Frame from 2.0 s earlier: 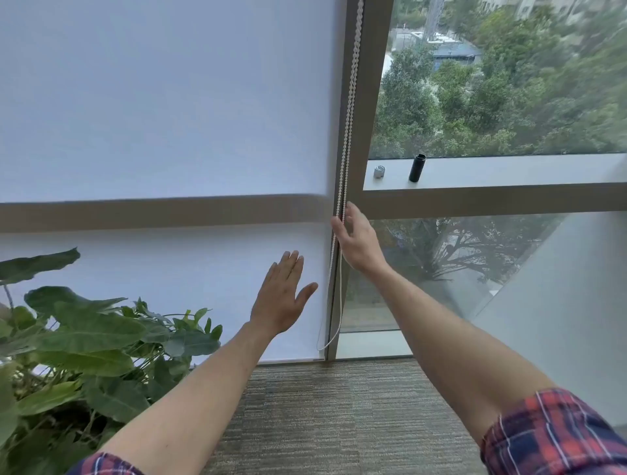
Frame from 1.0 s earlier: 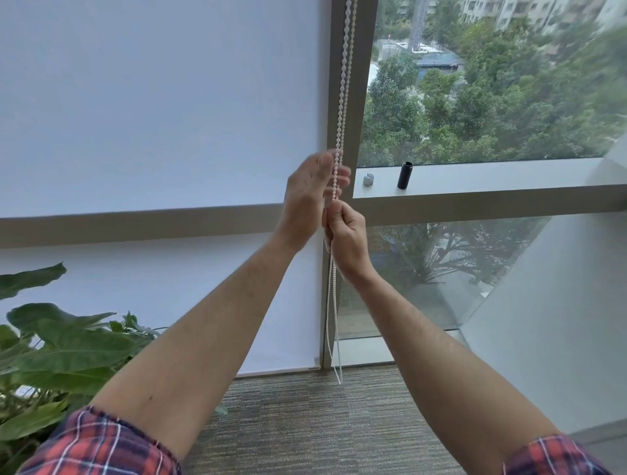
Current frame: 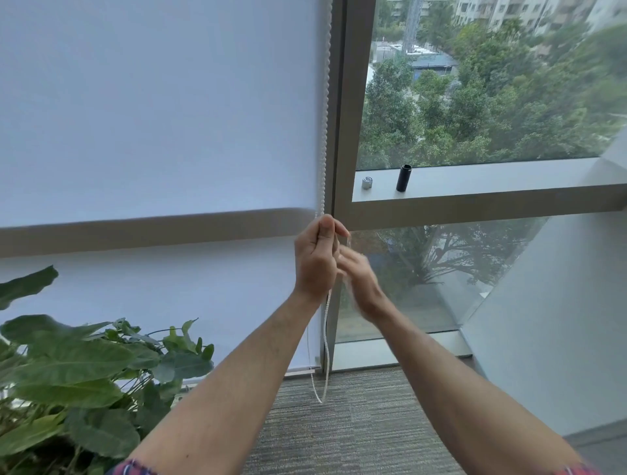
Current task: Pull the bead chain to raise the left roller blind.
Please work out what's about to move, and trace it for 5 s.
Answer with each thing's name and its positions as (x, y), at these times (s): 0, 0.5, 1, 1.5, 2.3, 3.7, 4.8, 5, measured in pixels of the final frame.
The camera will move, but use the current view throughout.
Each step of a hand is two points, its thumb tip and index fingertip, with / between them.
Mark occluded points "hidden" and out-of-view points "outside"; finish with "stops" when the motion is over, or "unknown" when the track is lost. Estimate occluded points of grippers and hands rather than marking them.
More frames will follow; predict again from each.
white bead chain loop: (323, 211) (333, 211) (335, 198) (342, 180) (331, 192) (334, 198) (331, 200) (342, 181)
wide white roller blind: (159, 184) (164, 179) (168, 169) (165, 166) (170, 166) (162, 154) (158, 151) (157, 147)
left hand: (324, 217)/(344, 235) (335, 261)/(350, 276) (333, 264)/(349, 265) (325, 154)/(346, 161) (329, 162)/(341, 187) (328, 159)/(359, 169) (331, 234)/(339, 257) (341, 250)/(348, 274)
right hand: (329, 255)/(316, 262) (343, 94)/(318, 131) (348, 119)/(332, 159) (337, 179)/(332, 212) (344, 218)/(314, 230) (329, 245)/(321, 271) (338, 140)/(317, 164) (341, 168)/(331, 194)

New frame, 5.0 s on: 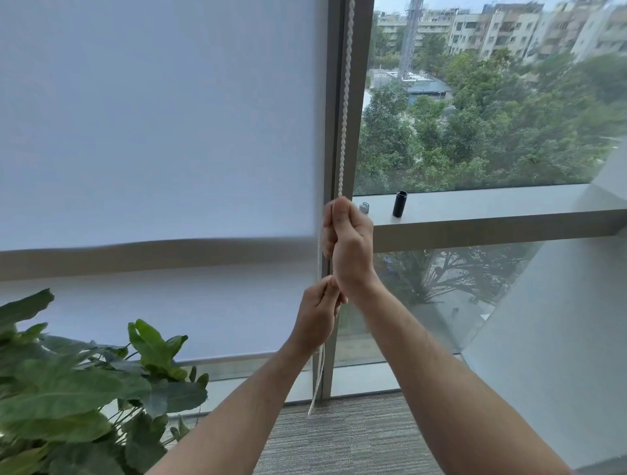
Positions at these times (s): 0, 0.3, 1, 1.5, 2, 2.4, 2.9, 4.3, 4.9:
white bead chain loop: (338, 211) (339, 225) (332, 214) (332, 219) (334, 216) (332, 225) (325, 220) (332, 222) (326, 226)
wide white roller blind: (160, 178) (166, 178) (164, 168) (155, 171) (155, 167) (161, 165) (164, 169) (166, 147) (168, 140)
left hand: (337, 278)/(345, 302) (314, 264)/(340, 280) (330, 219)/(345, 242) (328, 238)/(341, 259) (332, 289)/(344, 311) (306, 248)/(331, 251) (321, 199)/(343, 217) (318, 182)/(347, 185) (326, 236)/(336, 263)
right hand: (337, 200)/(327, 225) (335, 235)/(326, 258) (324, 286)/(319, 309) (344, 176)/(312, 182) (334, 221)/(325, 247) (328, 254)/(322, 278) (324, 268)/(317, 293) (324, 261)/(320, 290) (337, 276)/(312, 279)

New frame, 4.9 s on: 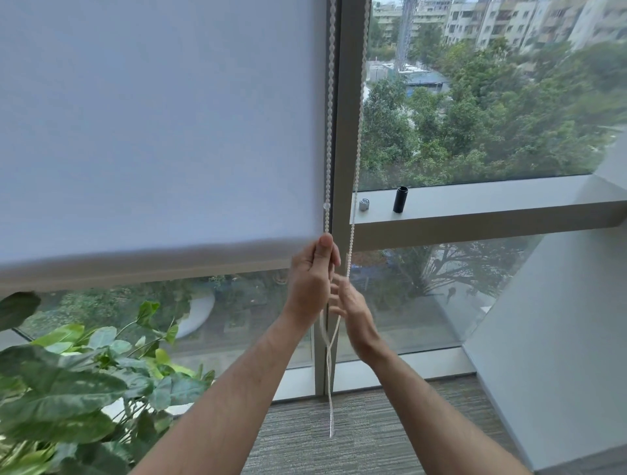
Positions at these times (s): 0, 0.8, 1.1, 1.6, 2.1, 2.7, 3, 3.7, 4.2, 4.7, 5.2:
white bead chain loop: (326, 225) (340, 199) (333, 198) (331, 177) (338, 152) (337, 111) (334, 70) (340, 38) outside outside outside
wide white roller blind: (160, 140) (146, 115) (137, 98) (122, 41) (97, 2) outside outside outside outside outside hidden
left hand: (326, 235)/(338, 263) (319, 269)/(343, 293) (308, 174)/(335, 172) (325, 186)/(345, 203) (334, 229)/(352, 245) (314, 100)/(342, 100) (336, 6)/(373, 28) (335, 170)/(350, 191) (287, 79)/(331, 119) outside outside/(385, 9)
right hand: (338, 276)/(313, 279) (334, 199)/(323, 226) (325, 217)/(319, 246) (334, 264)/(314, 283) (348, 73)/(311, 101) (330, 146)/(309, 182) (328, 190)/(320, 225) outside outside (320, 112)/(308, 154) outside

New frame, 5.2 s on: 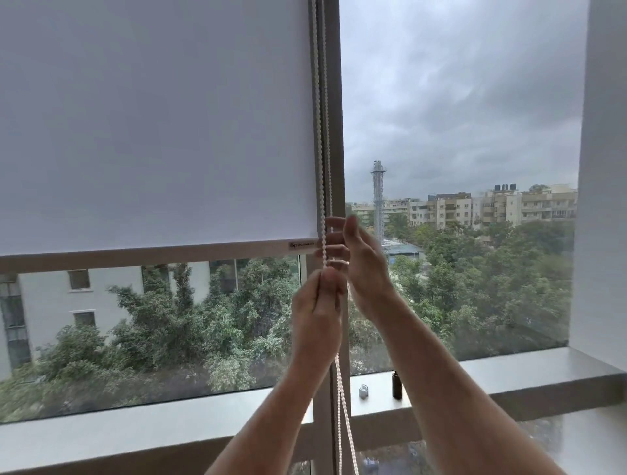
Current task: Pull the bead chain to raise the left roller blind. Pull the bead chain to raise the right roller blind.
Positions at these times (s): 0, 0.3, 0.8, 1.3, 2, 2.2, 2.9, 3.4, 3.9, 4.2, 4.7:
white bead chain loop: (324, 255) (325, 248) (324, 218) (335, 219) (322, 193) (306, 184) (314, 152) (318, 154) (317, 140) (313, 156) (310, 142)
wide white roller blind: (157, 131) (153, 111) (136, 69) (139, 52) (110, 4) outside outside outside outside outside outside
left hand: (332, 270)/(351, 296) (334, 305)/(348, 333) (330, 321)/(348, 347) (312, 182)/(327, 187) (306, 150)/(328, 171) (304, 207)/(326, 226) (290, 245)/(321, 255) (298, 84)/(328, 101) (310, 149)/(334, 172) (310, 205)/(331, 228) (283, 191)/(318, 210)
right hand: (350, 218)/(322, 226) (331, 163)/(307, 183) (322, 227)/(312, 262) (339, 263)/(329, 293) (352, 239)/(316, 251) (337, 180)/(310, 193) (315, 112)/(298, 117) (314, 173)/(301, 202) (321, 210)/(293, 241) (337, 96)/(297, 116) (307, 86)/(286, 92)

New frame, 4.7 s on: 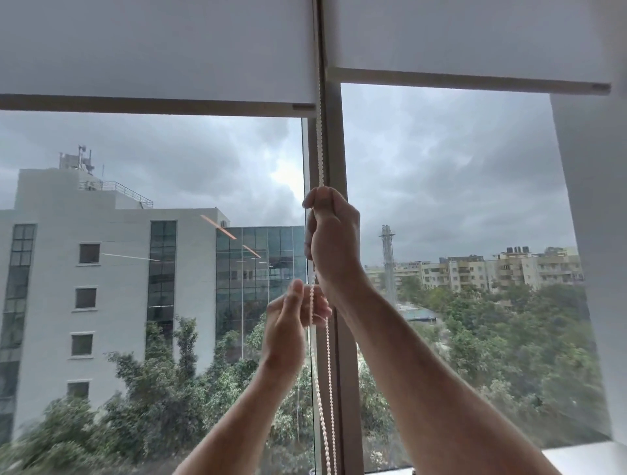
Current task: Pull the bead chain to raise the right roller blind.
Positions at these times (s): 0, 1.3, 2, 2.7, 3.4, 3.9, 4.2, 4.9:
white bead chain loop: (319, 245) (325, 221) (324, 203) (325, 199) (318, 182) (330, 164) (327, 149) (318, 130)
wide white roller blind: (157, 57) (145, 1) outside outside outside outside outside outside
left hand: (297, 281)/(327, 299) (320, 229)/(339, 256) (319, 131)/(338, 150) (327, 208)/(349, 230) (295, 149)/(317, 165) (327, 119)/(335, 154) (326, 135)/(353, 160) (280, 154)/(313, 175)
right hand: (317, 202)/(301, 210) (326, 159)/(302, 164) (321, 212)/(306, 237) (352, 141)/(322, 161) (315, 180)/(299, 199) (334, 186)/(326, 221) (352, 96)/(320, 133) (314, 145)/(299, 157)

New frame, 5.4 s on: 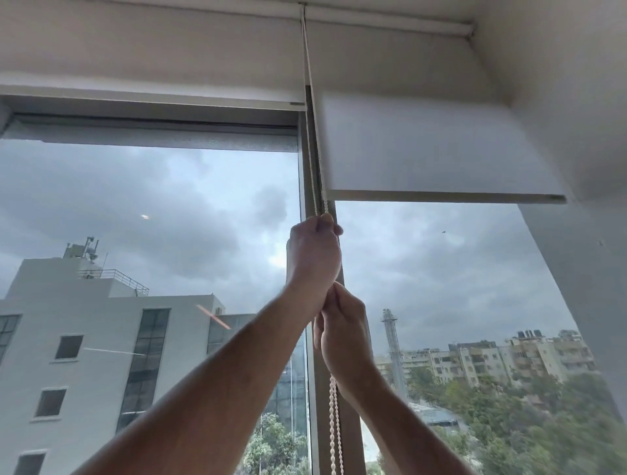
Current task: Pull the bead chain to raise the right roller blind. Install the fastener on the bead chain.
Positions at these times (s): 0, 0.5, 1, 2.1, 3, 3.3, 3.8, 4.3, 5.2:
white bead chain loop: (324, 245) (321, 232) (319, 234) (327, 262) (318, 268) (317, 340) (334, 474) outside outside
wide white roller blind: (152, 53) (136, 37) (124, 31) (146, 52) (167, 81) hidden hidden hidden hidden
left hand: (323, 221)/(340, 237) (316, 232)/(338, 254) (311, 285)/(325, 314) (292, 309)/(320, 328) (317, 272)/(333, 277) (319, 350)/(330, 347) outside outside outside
right hand: (320, 289)/(322, 320) (344, 208)/(310, 231) (313, 249)/(307, 258) (326, 275)/(316, 296) (307, 354)/(302, 368) (310, 418)/(302, 426) outside outside outside

